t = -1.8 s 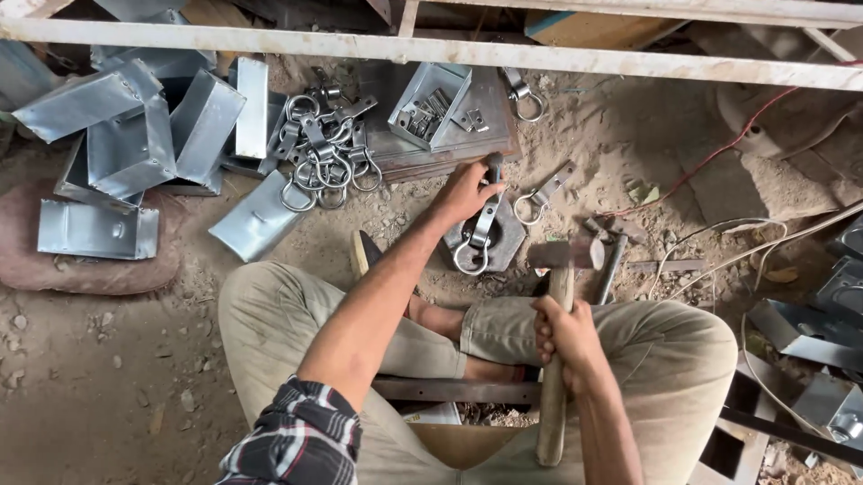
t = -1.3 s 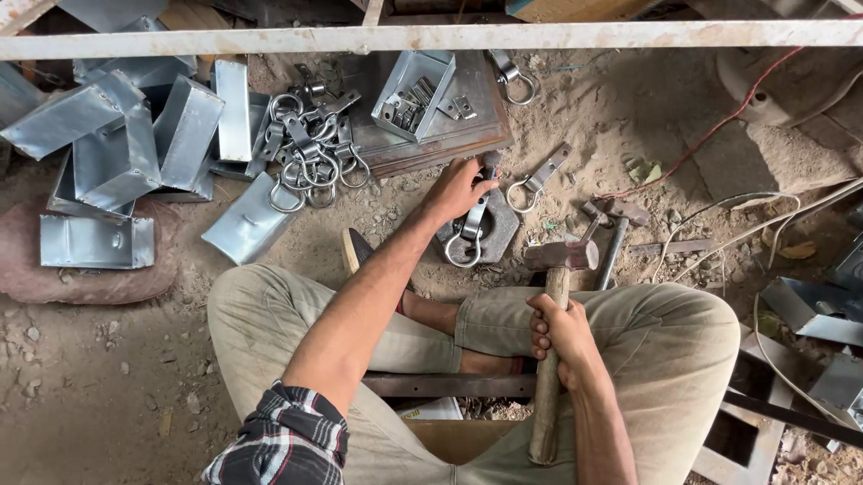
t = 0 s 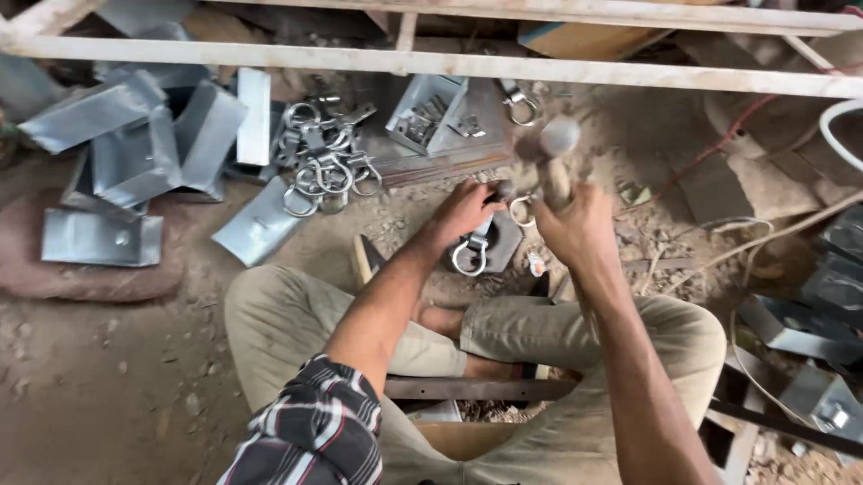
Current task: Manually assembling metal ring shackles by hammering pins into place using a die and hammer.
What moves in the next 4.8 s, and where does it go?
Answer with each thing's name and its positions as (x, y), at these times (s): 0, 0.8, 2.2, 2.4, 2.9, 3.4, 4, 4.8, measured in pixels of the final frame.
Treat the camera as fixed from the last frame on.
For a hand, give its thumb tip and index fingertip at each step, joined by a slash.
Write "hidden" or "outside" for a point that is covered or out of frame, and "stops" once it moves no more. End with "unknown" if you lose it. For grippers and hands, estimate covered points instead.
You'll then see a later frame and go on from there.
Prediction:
wooden-handled sledge hammer: (556, 182) (540, 233) (543, 305) (545, 303) (541, 306) stops
steel punch: (500, 191) (493, 197) (465, 205) (467, 205) (467, 176) (487, 184) (495, 182) (487, 177)
metal ring shackle with strap: (475, 242) (475, 242) (483, 220) (481, 219) (473, 244) stops
left hand: (507, 204)/(505, 193) (506, 197)/(502, 185) (484, 234)/(466, 220) (483, 230)/(466, 218) (488, 190)/(484, 178) (501, 200)/(496, 186) (519, 176)/(503, 196) (506, 164)/(497, 195)
right hand: (536, 200)/(552, 205) (541, 239)/(556, 237) (521, 295)/(531, 313) (524, 295)/(532, 313) (520, 297)/(528, 315) (519, 297)/(527, 316) (518, 303)/(529, 322) (521, 305)/(531, 323)

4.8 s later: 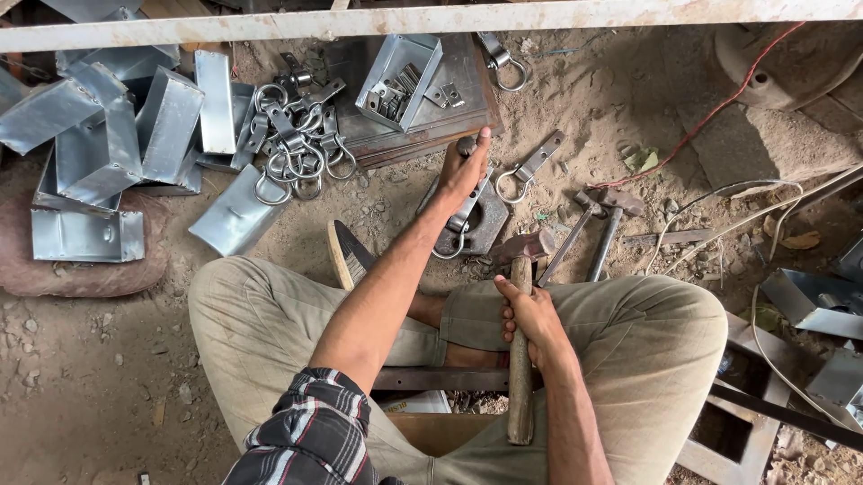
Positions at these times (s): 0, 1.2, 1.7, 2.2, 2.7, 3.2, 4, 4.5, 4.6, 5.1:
wooden-handled sledge hammer: (520, 287) (524, 290) (527, 292) (522, 295) (518, 293) (516, 295) (533, 286) (551, 174) (526, 173) (595, 163)
steel punch: (467, 148) (468, 150) (486, 162) (486, 162) (467, 149) (475, 158) (497, 165) (503, 167) stops
left hand: (485, 133)/(479, 167) (488, 132)/(484, 162) (501, 149)/(488, 179) (507, 152)/(490, 181) (485, 128)/(482, 163) (499, 144)/(487, 178) (511, 152)/(499, 182) (517, 153)/(508, 183) stops
right hand: (499, 280)/(510, 299) (502, 282)/(511, 302) (502, 280)/(510, 302) (501, 286)/(508, 300) (498, 287)/(504, 294) (494, 290)/(500, 293) (519, 264)/(515, 290) (524, 159)/(528, 170) (507, 164)/(517, 172) (534, 164)/(544, 173)

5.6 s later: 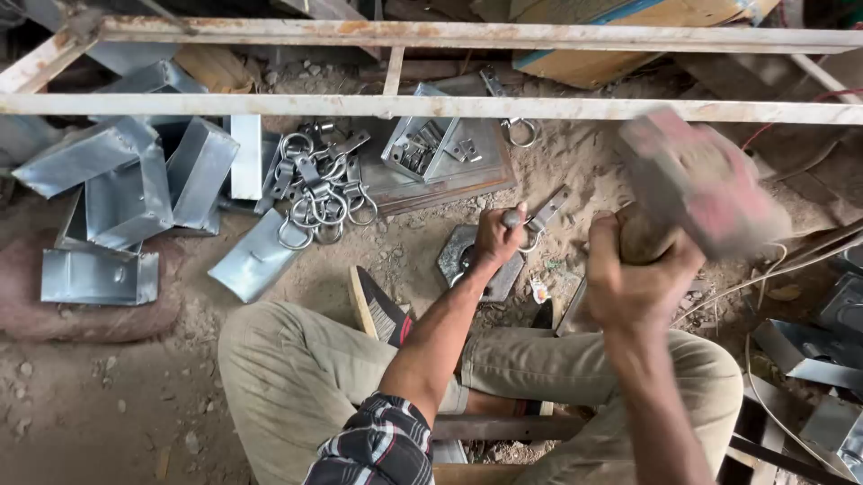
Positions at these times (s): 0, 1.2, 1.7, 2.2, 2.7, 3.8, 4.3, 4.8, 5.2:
wooden-handled sledge hammer: (667, 218) (537, 243) (544, 250) (534, 245) (576, 346) (565, 351) (631, 281) (634, 255) (631, 234)
steel punch: (512, 220) (502, 211) (485, 208) (467, 205) (446, 202) (503, 218) (516, 226) (518, 234) (524, 231)
left hand: (522, 208)/(516, 232) (529, 205)/(517, 227) (528, 206)/(519, 224) (520, 207)/(513, 226) (465, 178)/(465, 212) (523, 207)/(508, 235) (537, 215)/(522, 236) (534, 227)/(526, 242) (543, 217)/(531, 240)
right hand: (582, 229)/(593, 229) (544, 257)/(559, 258) (544, 253)/(552, 240) (540, 257)/(548, 253) (548, 352)/(557, 364) (539, 355)/(545, 367) (597, 274)/(597, 275) (591, 259)/(593, 272) (591, 256)/(594, 255)

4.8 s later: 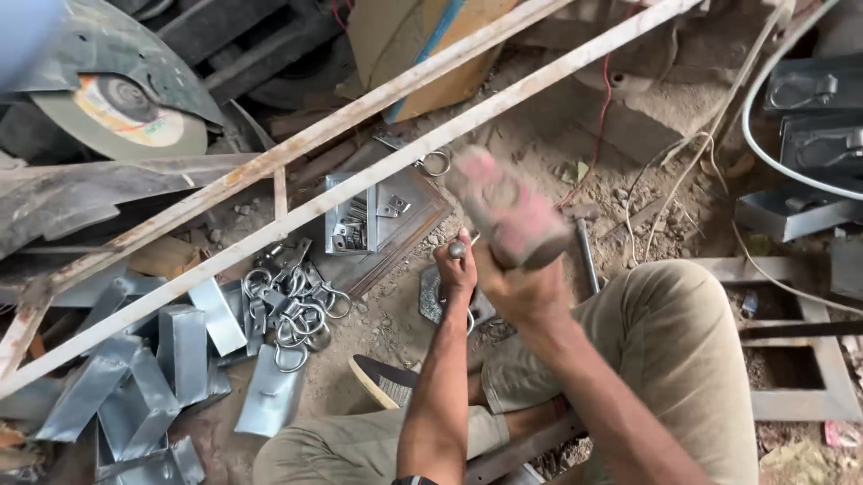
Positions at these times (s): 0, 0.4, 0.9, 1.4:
wooden-handled sledge hammer: (512, 232) (500, 216) (507, 204) (540, 304)
steel punch: (456, 251) (453, 248) (446, 248) (413, 256)
left hand: (464, 238)/(468, 253) (459, 228)/(464, 251) (458, 230)/(459, 252) (426, 231)/(432, 258)
right hand: (479, 255)/(491, 262) (478, 251)/(486, 247) (473, 231)/(491, 237) (522, 321)/(525, 332)

